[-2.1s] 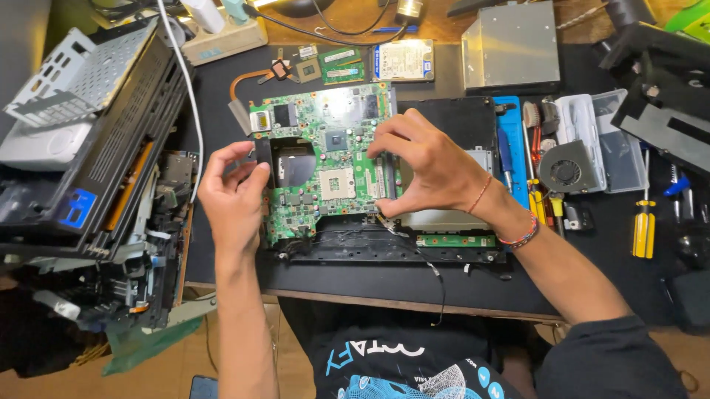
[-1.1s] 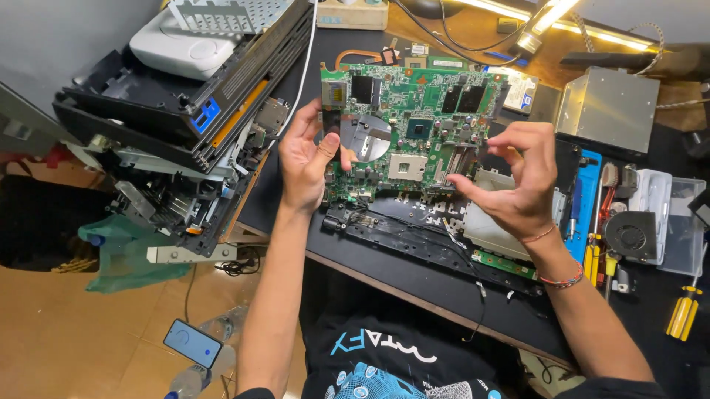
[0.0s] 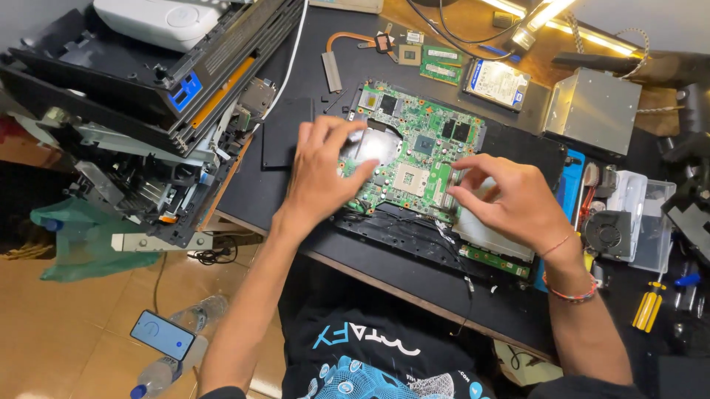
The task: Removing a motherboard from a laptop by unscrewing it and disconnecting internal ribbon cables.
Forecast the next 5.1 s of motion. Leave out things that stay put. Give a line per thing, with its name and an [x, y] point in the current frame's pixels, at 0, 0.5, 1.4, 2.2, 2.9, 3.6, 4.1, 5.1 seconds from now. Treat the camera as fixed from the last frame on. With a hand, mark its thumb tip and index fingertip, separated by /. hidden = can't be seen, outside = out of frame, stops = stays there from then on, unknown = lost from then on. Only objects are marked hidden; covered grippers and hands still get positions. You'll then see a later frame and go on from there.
green laptop motherboard: [415, 153] [417, 143] [417, 144] [414, 144] [412, 143] [413, 144] [409, 150] [500, 144]
left hand: [373, 166]/[364, 129] [364, 215]/[355, 203] [360, 198]/[357, 208] [344, 204]/[353, 193] [348, 206]/[346, 205] [342, 221]/[344, 225] [336, 184]/[322, 156] [392, 100]/[404, 108]
right hand: [457, 193]/[452, 168] [384, 218]/[365, 174] [376, 210]/[368, 185] [374, 210]/[368, 187] [375, 211]/[368, 188] [376, 211]/[368, 186] [392, 208]/[392, 165] [573, 181]/[587, 175]

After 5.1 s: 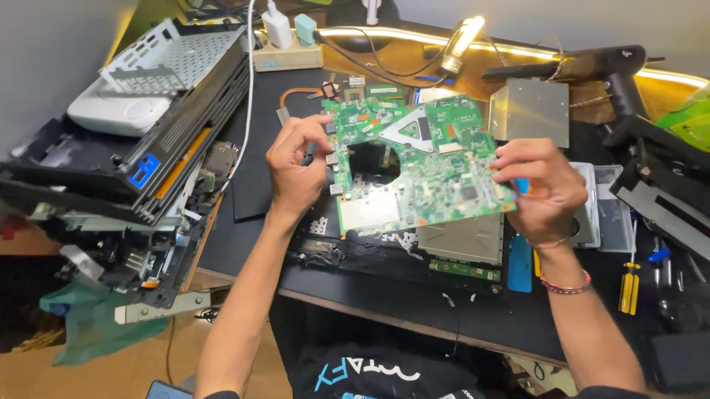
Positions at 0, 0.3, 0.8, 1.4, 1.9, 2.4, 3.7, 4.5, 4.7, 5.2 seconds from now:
green laptop motherboard: [416, 166] [408, 150] [402, 153] [404, 155] [402, 156] [399, 156] [403, 150] [403, 149] [403, 152] [394, 150]
short white ribbon cable: [485, 183] [485, 183] [485, 183] [485, 183] [485, 183] [485, 183] [441, 181] [442, 182] [438, 184] [432, 177]
left hand: [320, 145]/[327, 151] [335, 114]/[336, 130] [337, 123]/[338, 141] [335, 125]/[338, 142] [337, 124]/[337, 126] [335, 126]/[338, 125] [360, 158]/[344, 100] [359, 156]/[343, 99] [360, 155]/[342, 99] [349, 149]/[334, 100]
right hand: [483, 187]/[497, 179] [475, 169]/[500, 140] [475, 175]/[476, 150] [470, 178]/[474, 155] [462, 179]/[463, 163] [461, 178]/[460, 166] [449, 179]/[450, 170] [446, 184]/[452, 166] [440, 186]/[456, 173] [442, 183]/[442, 188]

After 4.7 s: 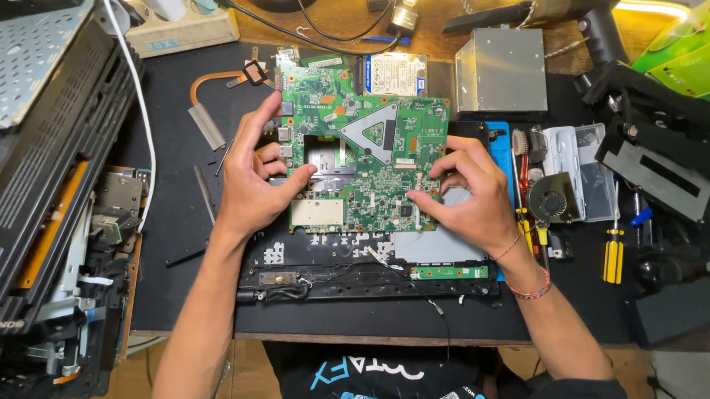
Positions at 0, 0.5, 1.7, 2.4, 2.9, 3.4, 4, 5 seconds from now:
green laptop motherboard: [366, 155] [358, 152] [347, 159] [346, 156] [355, 160] [356, 158] [360, 157] [520, 72]
short white ribbon cable: [418, 202] [411, 192] [406, 193] [539, 171] hidden hidden hidden hidden
left hand: [312, 166]/[274, 95] [297, 161]/[262, 98] [285, 151]/[257, 100] [301, 147]/[271, 101] [303, 151]/[268, 96] [295, 150]/[265, 99] [271, 141]/[249, 94] [455, 70]/[461, 97]
right hand: [416, 189]/[434, 171] [420, 187]/[420, 194] [408, 202]/[407, 207] [521, 175]/[534, 167] [433, 198]/[445, 159] [432, 198]/[443, 155] [439, 196]/[452, 157] [632, 88]/[629, 59]

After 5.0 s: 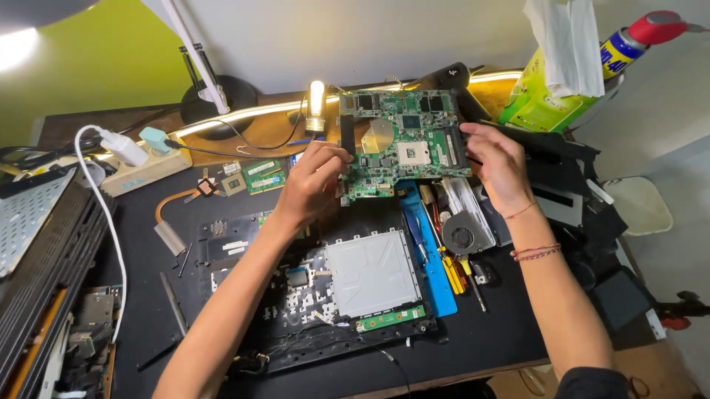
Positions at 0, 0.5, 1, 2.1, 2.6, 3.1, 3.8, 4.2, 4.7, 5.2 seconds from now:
green laptop motherboard: [404, 144] [406, 124] [403, 126] stops
left hand: [334, 159]/[343, 176] [351, 143]/[361, 140] [327, 167]/[342, 155] [246, 276]/[244, 261] [230, 279]/[241, 265] [246, 302]/[244, 291] [283, 284]/[278, 288] [328, 244]/[314, 247] [370, 227]/[364, 228] [372, 231]/[375, 228]
right hand: [469, 143]/[462, 124] [456, 115]/[450, 98] [417, 141]/[420, 112] [322, 279]/[322, 240] [323, 283]/[323, 241] [329, 282]/[326, 242] [325, 279]/[323, 242] [330, 259]/[322, 246] [394, 214]/[390, 212] [433, 203]/[429, 202]

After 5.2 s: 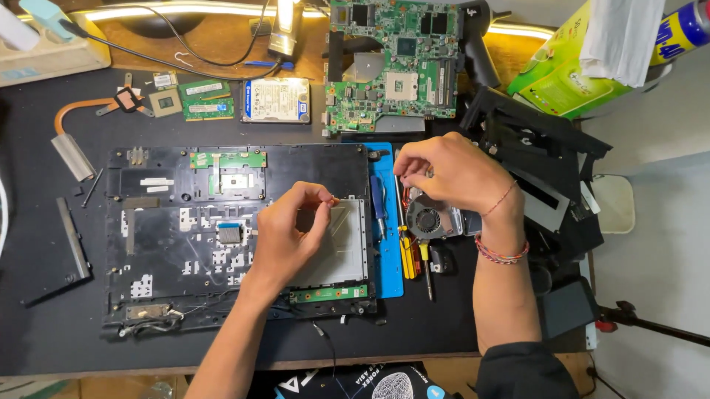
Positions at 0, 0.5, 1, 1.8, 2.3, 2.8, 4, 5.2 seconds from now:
left hand: [326, 204]/[330, 202] [322, 210]/[327, 210] [319, 212]/[324, 212] [149, 259]/[130, 246] [184, 265]/[168, 237] [210, 263]/[208, 255] [203, 262]/[205, 259] [215, 205]/[201, 179]
right hand: [407, 183]/[401, 180] [398, 207]/[392, 201] [387, 241]/[388, 243] [283, 263]/[260, 221] [269, 281]/[265, 206] [274, 283]/[272, 206] stops

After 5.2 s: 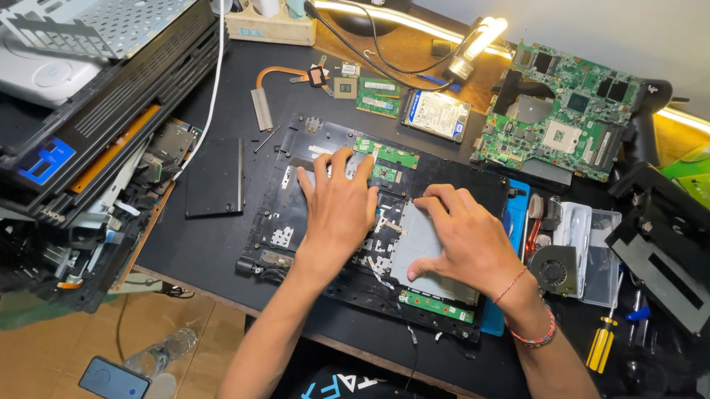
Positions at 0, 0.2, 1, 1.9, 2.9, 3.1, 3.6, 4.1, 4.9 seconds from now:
left hand: [371, 189]/[370, 162] [373, 189]/[369, 157] [373, 189]/[370, 157] [372, 191]/[383, 156] [334, 193]/[362, 180] [332, 196]/[353, 179] [317, 196]/[341, 169] [333, 197]/[369, 175] [344, 200]/[377, 178]

